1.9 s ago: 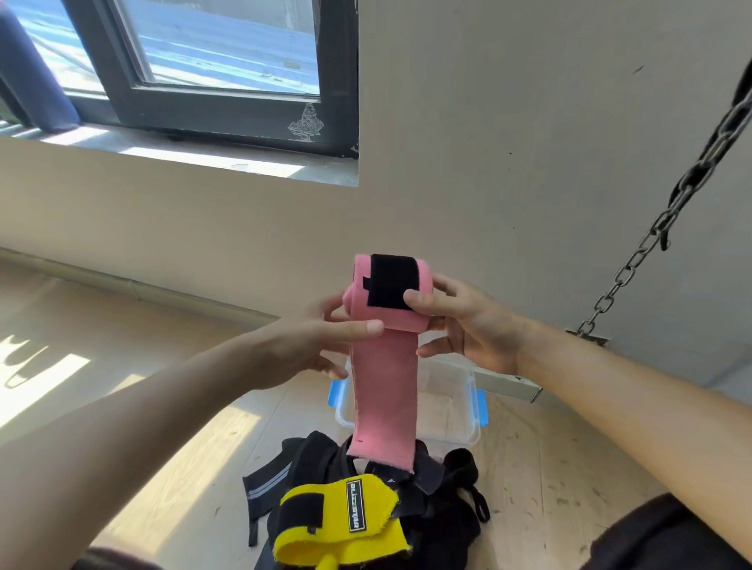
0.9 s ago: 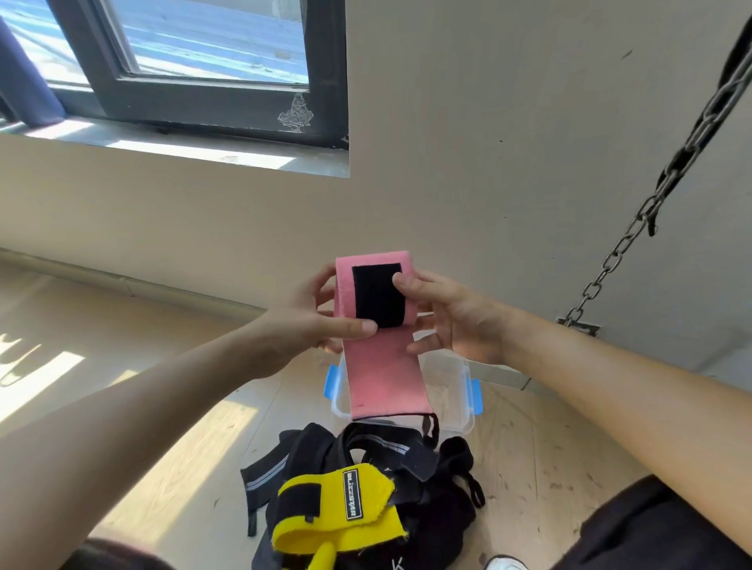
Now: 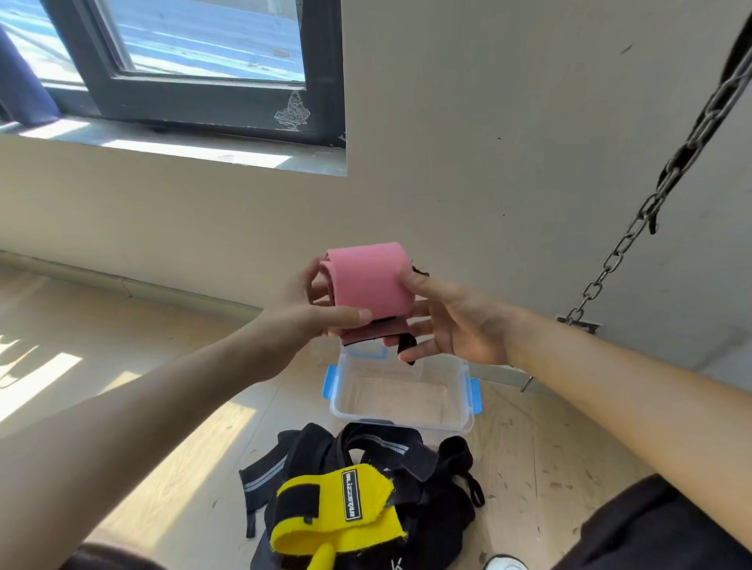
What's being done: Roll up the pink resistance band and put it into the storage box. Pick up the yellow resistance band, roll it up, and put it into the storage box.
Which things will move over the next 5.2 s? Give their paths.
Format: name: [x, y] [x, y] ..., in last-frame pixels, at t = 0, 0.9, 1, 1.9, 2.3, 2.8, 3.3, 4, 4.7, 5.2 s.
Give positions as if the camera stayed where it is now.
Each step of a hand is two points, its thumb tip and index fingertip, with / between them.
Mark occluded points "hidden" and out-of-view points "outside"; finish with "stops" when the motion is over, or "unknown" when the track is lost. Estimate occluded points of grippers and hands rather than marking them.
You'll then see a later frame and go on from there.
pink resistance band: [368, 287] [364, 307] [367, 307] [381, 372] [363, 375] [363, 393] stops
yellow resistance band: [336, 508] [336, 508] [336, 508] [336, 508] [336, 508] [336, 508] [330, 479] [349, 461] [351, 456] [376, 433]
yellow resistance band: [322, 557] [322, 557] [322, 557] [322, 557] [322, 557] [322, 557] [322, 557] outside outside [312, 548]
left hand: [364, 321]/[359, 264] [379, 325]/[362, 313] [380, 321]/[359, 310] [356, 402]/[338, 371] [357, 411]/[335, 380] [346, 441]/[330, 446] [330, 437]/[325, 438] outside/[342, 551] [314, 539]/[300, 532] [311, 476]/[298, 481]
right hand: [396, 273]/[377, 304] [383, 293]/[382, 286] [376, 300]/[374, 287] [377, 377]/[399, 366] [370, 382]/[382, 375] [371, 401]/[372, 396] [386, 470]/[391, 462] [432, 451]/[424, 440] [420, 434]/[408, 425] [418, 402]/[413, 401]

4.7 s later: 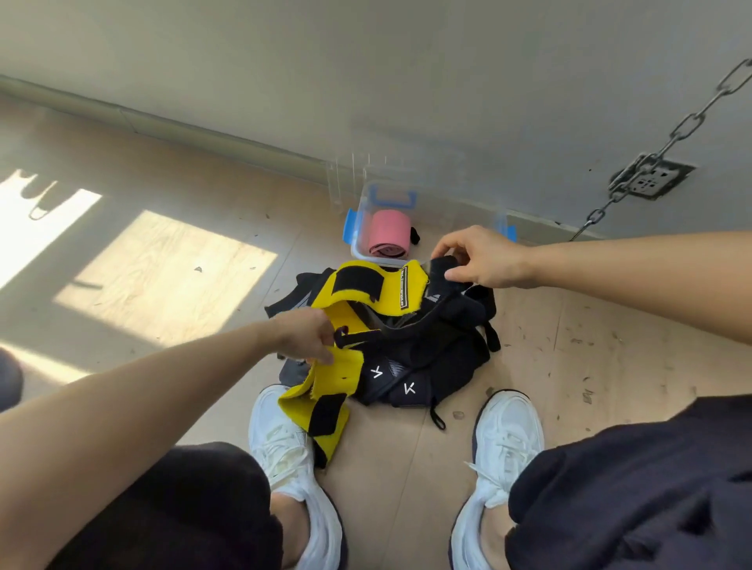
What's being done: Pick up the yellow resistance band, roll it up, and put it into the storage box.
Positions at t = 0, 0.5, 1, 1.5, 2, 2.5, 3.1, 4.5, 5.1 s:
yellow resistance band: [370, 291] [397, 260] [474, 196] [492, 303] [426, 287] [501, 289] [463, 286] [452, 290] [510, 248]
yellow resistance band: [322, 394] [324, 353] [317, 221] [334, 206] [362, 252] [331, 209] [338, 231] [326, 232] [326, 237]
black wrap with grey stripes: [294, 296] [294, 296] [294, 296] [294, 296] [294, 296] [332, 302] [381, 310] [379, 315] [395, 306]
left hand: [333, 360]/[320, 354] [325, 299]/[311, 301] [315, 126]/[305, 164] [331, 105]/[333, 141] [386, 207]/[400, 132] [364, 117]/[366, 149] [408, 170]/[413, 185] [409, 179]/[398, 196] [368, 196]/[390, 178]
right hand: [445, 275]/[433, 266] [450, 228]/[445, 226] [549, 74]/[555, 52] [460, 167]/[447, 163] [450, 123]/[440, 134] [494, 116]/[489, 114] [424, 168]/[419, 167] [405, 218]/[419, 164] [466, 169]/[449, 183]

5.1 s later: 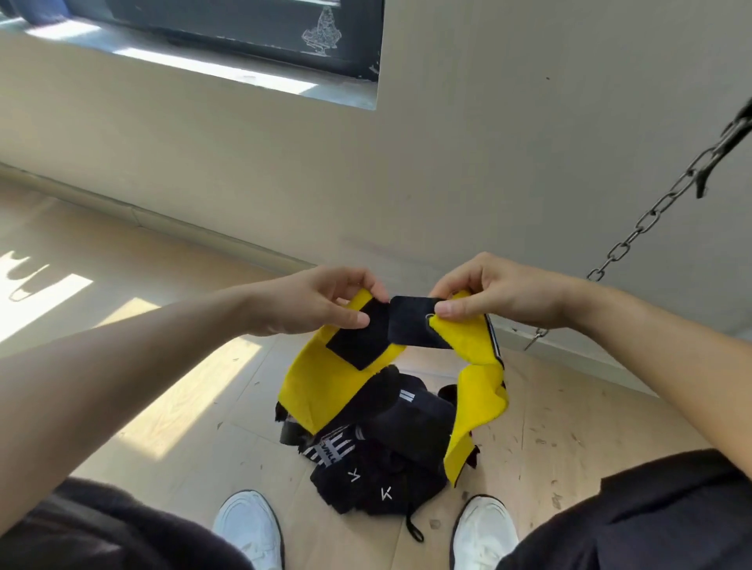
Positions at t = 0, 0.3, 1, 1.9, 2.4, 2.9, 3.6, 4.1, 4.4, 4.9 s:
yellow resistance band: [476, 370] [488, 360] [446, 385] [425, 399] [464, 379] [489, 372] [477, 398] [438, 390] [453, 395] [426, 392]
yellow resistance band: [335, 358] [323, 366] [337, 379] [341, 361] [366, 347] [388, 336] [395, 297] [435, 276] [439, 282] [423, 282]
black wrap with grey stripes: [376, 405] [357, 416] [361, 435] [351, 424] [360, 411] [376, 410] [425, 375] [411, 350] [399, 358] [318, 416]
left hand: [364, 320]/[382, 307] [343, 333]/[370, 311] [371, 342]/[398, 338] [373, 337]/[393, 319] [385, 349]/[394, 342] [373, 350]/[381, 337] [372, 302]/[356, 289] [418, 318]/[405, 289] [389, 342]/[366, 351] [424, 322]/[392, 327]
right hand: [441, 311]/[428, 316] [458, 298]/[444, 308] [390, 335]/[393, 345] [386, 350]/[383, 327] [404, 336]/[407, 314] [444, 317]/[450, 310] [436, 272]/[433, 276] [440, 256]/[437, 259] [455, 259]/[455, 261] [439, 257]/[436, 265]

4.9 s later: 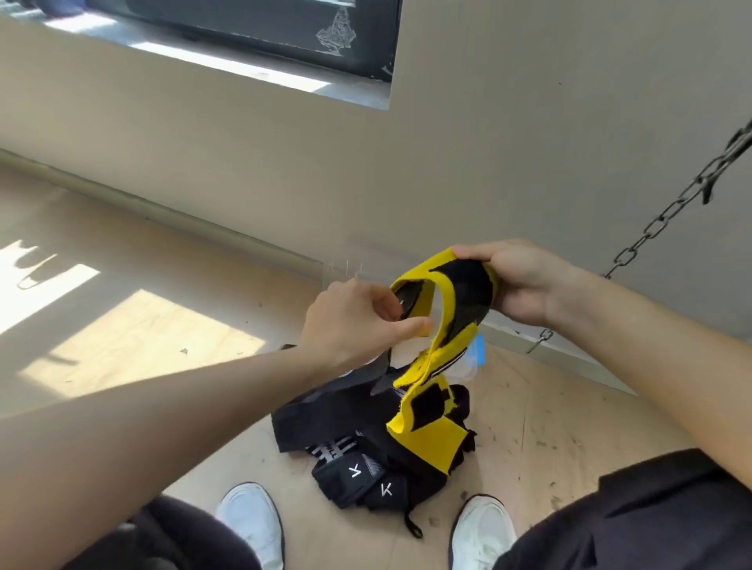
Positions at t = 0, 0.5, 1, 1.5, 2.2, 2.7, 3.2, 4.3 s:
yellow resistance band: [432, 388] [446, 389] [459, 397] [446, 393] [415, 398] [444, 407] [451, 397] [447, 383]
yellow resistance band: [432, 280] [431, 288] [437, 317] [431, 314] [406, 263] [420, 274] [425, 257] [431, 251]
left hand: [433, 318]/[400, 323] [384, 330]/[374, 335] [367, 346]/[385, 320] [367, 323]/[376, 321] [393, 226]/[398, 226] [402, 294]/[432, 214] [416, 220]/[421, 202] [419, 223]/[426, 204]
right hand: [448, 255]/[446, 263] [462, 259]/[466, 263] [462, 289]/[451, 290] [468, 269]/[471, 281] [415, 270]/[418, 225] [444, 224]/[412, 258] [464, 187]/[426, 198] [452, 201]/[431, 200]

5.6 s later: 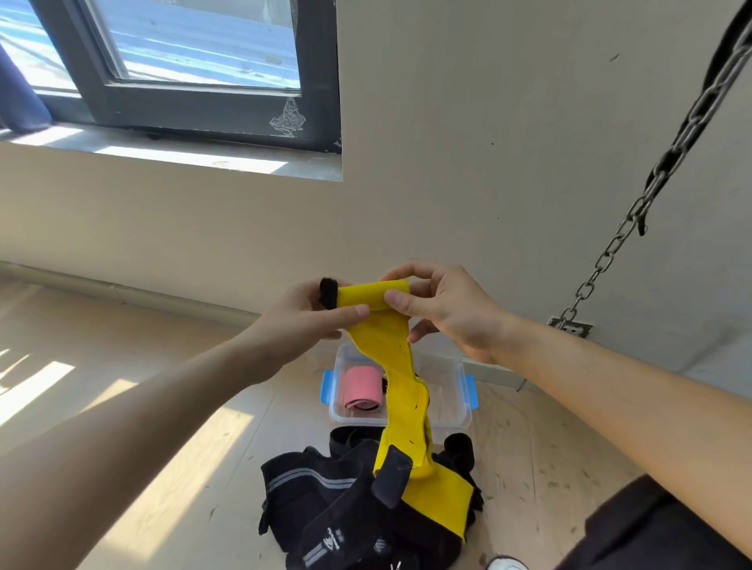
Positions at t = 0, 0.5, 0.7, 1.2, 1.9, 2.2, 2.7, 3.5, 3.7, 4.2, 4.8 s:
yellow resistance band: [421, 476] [418, 470] [414, 469] [411, 464] [406, 462] [412, 463] [416, 468] [412, 449] [407, 427] [401, 411] [402, 399]
yellow resistance band: [378, 323] [374, 325] [375, 324] [379, 321] [372, 314] [377, 311] [373, 309] [373, 304] [372, 295] [379, 290] [376, 295]
left hand: [367, 310]/[364, 297] [368, 300]/[372, 298] [366, 318]/[369, 293] [370, 289]/[378, 302] [366, 310]/[363, 271] [367, 295]/[373, 299] [372, 315]/[363, 283] [376, 294]/[367, 292] [378, 306]/[362, 279] [373, 298]/[377, 301] [374, 306]/[370, 278]
right hand: [386, 294]/[380, 285] [383, 308]/[380, 287] [389, 290]/[378, 295] [391, 307]/[385, 286] [393, 293]/[380, 289] [394, 296]/[387, 272] [393, 286]/[375, 283] [391, 307]/[381, 278] [399, 284]/[373, 291] [397, 291]/[379, 275] [398, 280]/[379, 282]

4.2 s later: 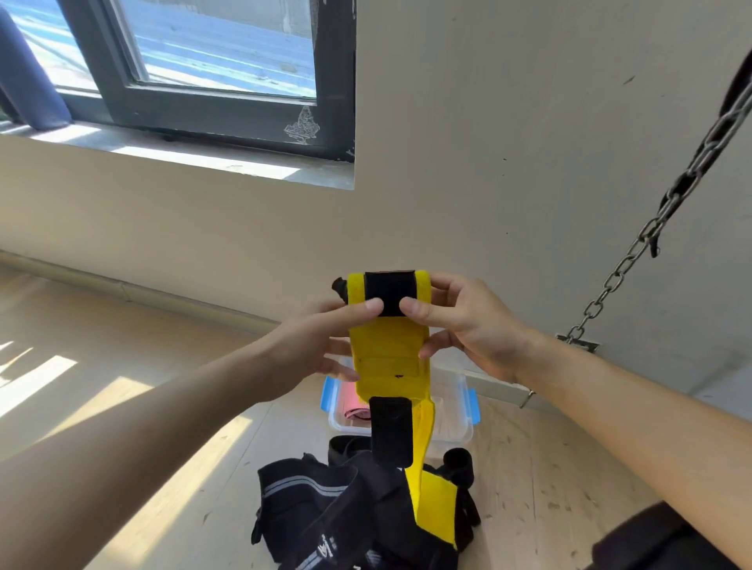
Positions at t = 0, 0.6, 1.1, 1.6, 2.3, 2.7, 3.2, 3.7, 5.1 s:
yellow resistance band: [405, 423] [407, 411] [400, 381] [391, 361] [393, 351] [388, 341] [402, 312] [392, 347] [389, 335]
left hand: [382, 308]/[385, 310] [383, 316]/[379, 287] [379, 300]/[396, 304] [384, 316]/[377, 288] [376, 306]/[393, 310] [382, 321]/[385, 299] [392, 327]/[396, 296] [381, 310]/[383, 290] [379, 341]/[376, 284]
right hand: [407, 302]/[389, 285] [408, 291]/[388, 292] [414, 303]/[405, 262] [410, 286]/[379, 291] [404, 333]/[398, 282] [406, 327]/[394, 279] [420, 294]/[402, 263] [402, 330]/[392, 282] [405, 295]/[385, 309]

